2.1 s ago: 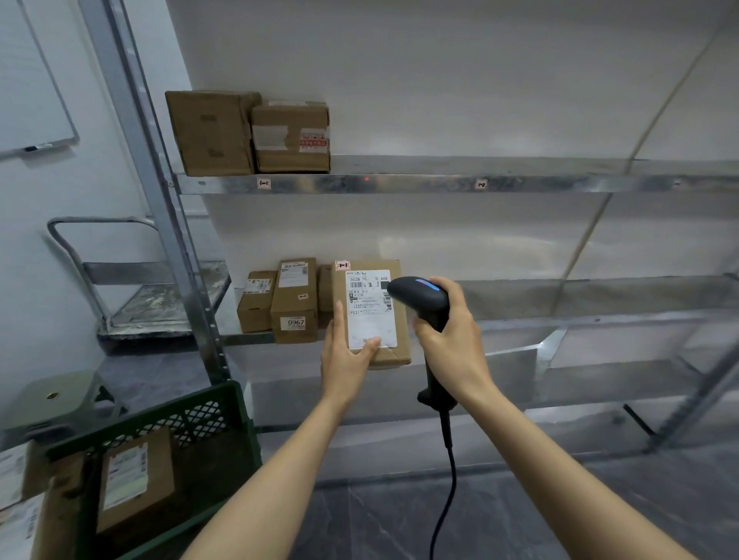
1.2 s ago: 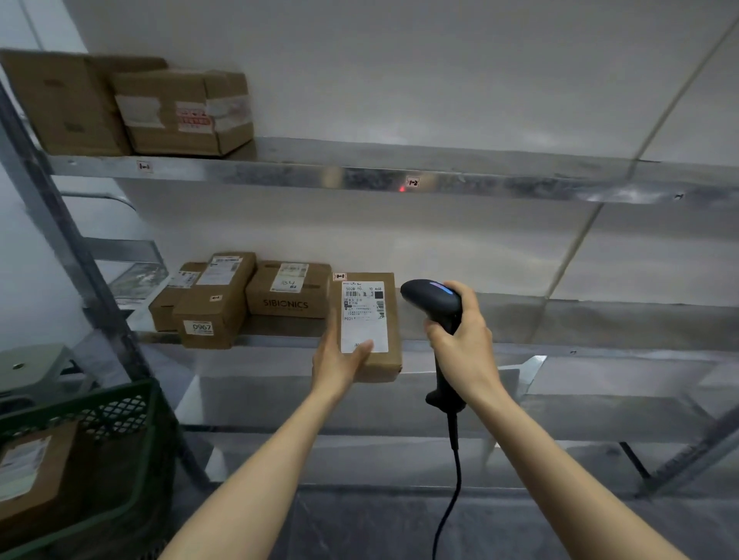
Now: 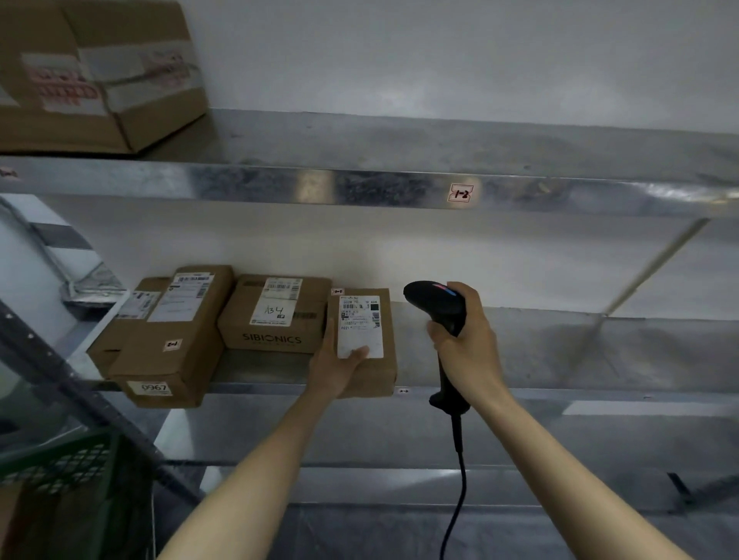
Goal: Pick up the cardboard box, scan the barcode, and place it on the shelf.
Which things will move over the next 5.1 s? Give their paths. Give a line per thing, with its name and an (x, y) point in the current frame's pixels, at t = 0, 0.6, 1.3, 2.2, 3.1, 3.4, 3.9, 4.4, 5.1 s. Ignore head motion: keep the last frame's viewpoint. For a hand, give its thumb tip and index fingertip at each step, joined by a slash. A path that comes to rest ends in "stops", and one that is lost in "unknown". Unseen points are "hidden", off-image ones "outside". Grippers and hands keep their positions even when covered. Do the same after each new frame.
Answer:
black corded barcode scanner: (446, 315) (453, 316) (458, 335) (455, 322) (284, 407) (77, 535) outside outside outside
cardboard box with white label: (361, 338) (361, 339) (361, 336) (359, 319) stops
left hand: (367, 343)/(336, 314) (366, 338)/(325, 315) (372, 354)/(323, 329) (361, 335)/(315, 315) (209, 460)/(147, 426) outside outside outside outside
right hand: (435, 325)/(443, 286) (442, 324)/(449, 284) (447, 342)/(455, 302) (445, 331)/(453, 291) (265, 421)/(263, 360) (63, 546)/(19, 491) outside outside outside

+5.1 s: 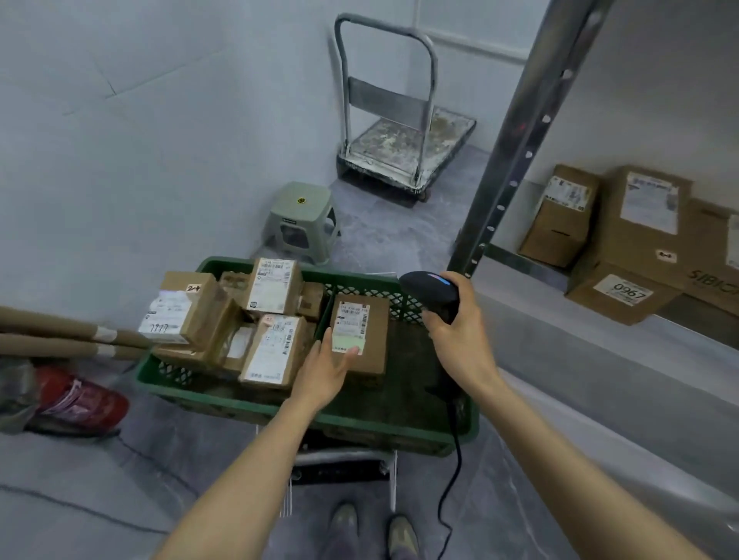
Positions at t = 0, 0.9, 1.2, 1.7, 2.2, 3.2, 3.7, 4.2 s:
black corded barcode scanner: (440, 305) (411, 312) (413, 316) (411, 318) (416, 319) (623, 383) outside hidden
cardboard box with white and green label: (359, 334) (358, 334) (359, 335) (360, 336) (367, 335) (446, 339) (597, 426) outside
left hand: (357, 345)/(330, 325) (352, 345)/(338, 326) (360, 353)/(335, 322) (359, 356)/(337, 326) (364, 356)/(339, 325) (439, 380)/(400, 319) (600, 490)/(537, 399) outside
right hand: (426, 312)/(438, 272) (399, 319)/(413, 288) (402, 323)/(414, 293) (398, 325)/(410, 295) (404, 326)/(418, 294) (589, 378)/(647, 328) outside unknown

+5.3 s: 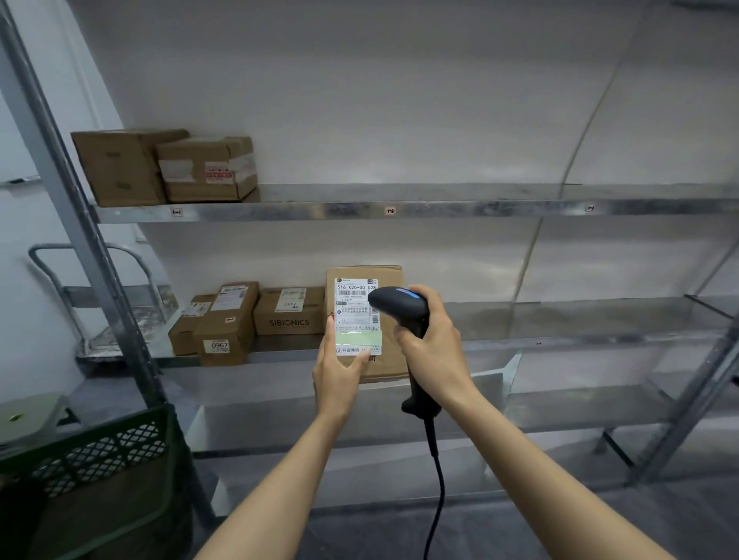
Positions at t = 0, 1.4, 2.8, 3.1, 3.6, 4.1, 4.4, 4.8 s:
black corded barcode scanner: (412, 320) (404, 293) (360, 241) (362, 235) (356, 231) (357, 229) (361, 231) (361, 236)
cardboard box with white and green label: (366, 322) (333, 286) (277, 188) (273, 185) (270, 181) (271, 174) (271, 167) (277, 169)
left hand: (366, 349)/(328, 314) (331, 315)/(288, 279) (271, 207)/(236, 175) (268, 200)/(236, 171) (281, 209)/(236, 168) (281, 191)/(231, 157) (278, 164)/(233, 132) (274, 160)/(237, 135)
right hand: (401, 327)/(402, 289) (396, 304)/(398, 266) (350, 248)/(359, 218) (351, 242)/(359, 213) (346, 238)/(353, 209) (346, 236)/(354, 207) (350, 240)/(357, 212) (349, 245)/(356, 218)

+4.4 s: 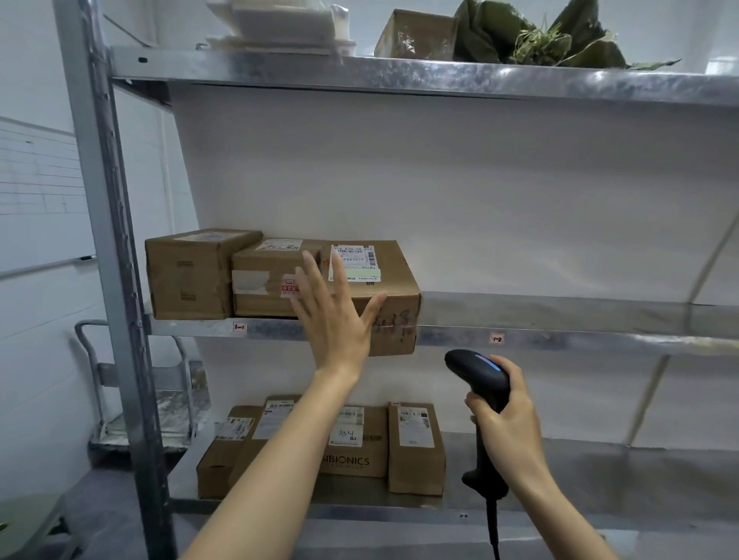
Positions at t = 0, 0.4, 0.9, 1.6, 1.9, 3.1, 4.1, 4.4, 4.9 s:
black corded barcode scanner: (487, 386) (479, 387) (473, 381) (451, 392) (388, 417) outside outside outside outside
left hand: (383, 291)/(330, 251) (368, 279)/(328, 249) (360, 298)/(321, 261) (349, 358)/(312, 313) (252, 445)/(206, 400) outside outside outside outside
right hand: (469, 395)/(482, 358) (461, 396)/(473, 361) (458, 394)/(465, 360) (436, 401)/(445, 363) (374, 430)/(381, 385) outside outside outside outside

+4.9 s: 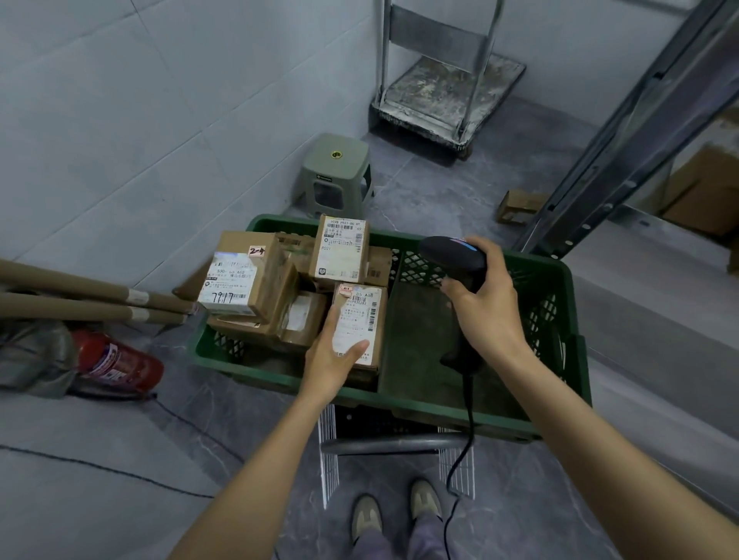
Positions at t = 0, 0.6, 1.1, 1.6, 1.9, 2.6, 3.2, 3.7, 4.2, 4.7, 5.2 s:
black corded barcode scanner: (464, 269) (478, 269) (618, 270) outside hidden hidden hidden hidden hidden hidden hidden
small narrow cardboard box with white label: (359, 328) (363, 326) (411, 309) (633, 373) outside outside outside outside outside outside outside
left hand: (368, 340)/(341, 297) (370, 343)/(341, 297) (424, 332)/(392, 272) (666, 418)/(632, 325) outside outside unknown
right hand: (446, 279)/(461, 237) (460, 277)/(479, 232) (586, 276)/(636, 215) outside unknown

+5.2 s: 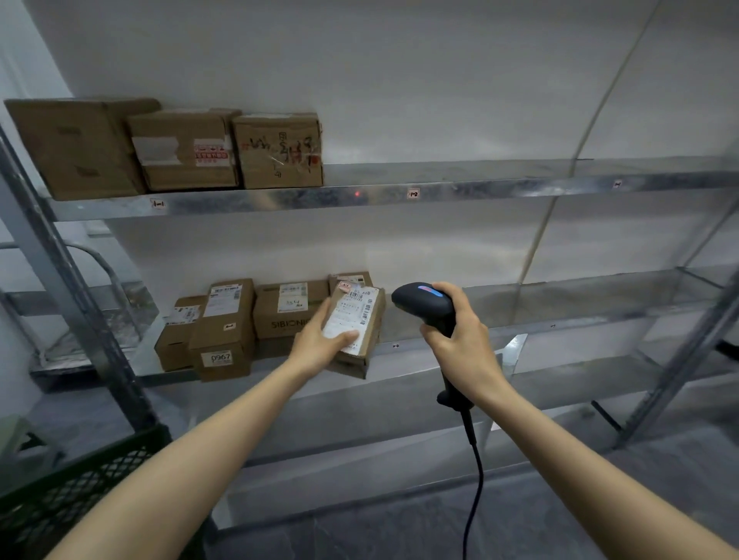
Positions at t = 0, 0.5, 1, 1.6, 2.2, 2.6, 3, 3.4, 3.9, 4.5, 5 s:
black corded barcode scanner: (436, 315) (455, 299) (487, 268) (471, 264) (460, 266) (466, 266) (470, 262) (468, 265) (466, 262) (455, 263) (430, 273)
small narrow cardboard box with white label: (353, 327) (384, 325) (425, 305) (414, 304) (405, 300) (408, 296) (412, 294) (404, 291) (399, 284) (403, 281) hidden
left hand: (357, 331)/(328, 295) (392, 326)/(360, 302) (436, 302)/(412, 292) (424, 305)/(401, 297) (415, 296)/(393, 290) (414, 294)/(391, 283) (430, 316)/(410, 297) (418, 318)/(402, 299) (413, 308)/(397, 290) (404, 300)/(380, 283) (375, 317)/(329, 307)
right hand: (429, 328)/(425, 289) (449, 310)/(447, 273) (483, 276)/(481, 248) (468, 271)/(464, 248) (455, 272)/(453, 251) (462, 272)/(459, 251) (466, 270)/(463, 247) (465, 272)/(461, 250) (462, 269)/(460, 246) (451, 268)/(449, 245) (425, 279)/(419, 253)

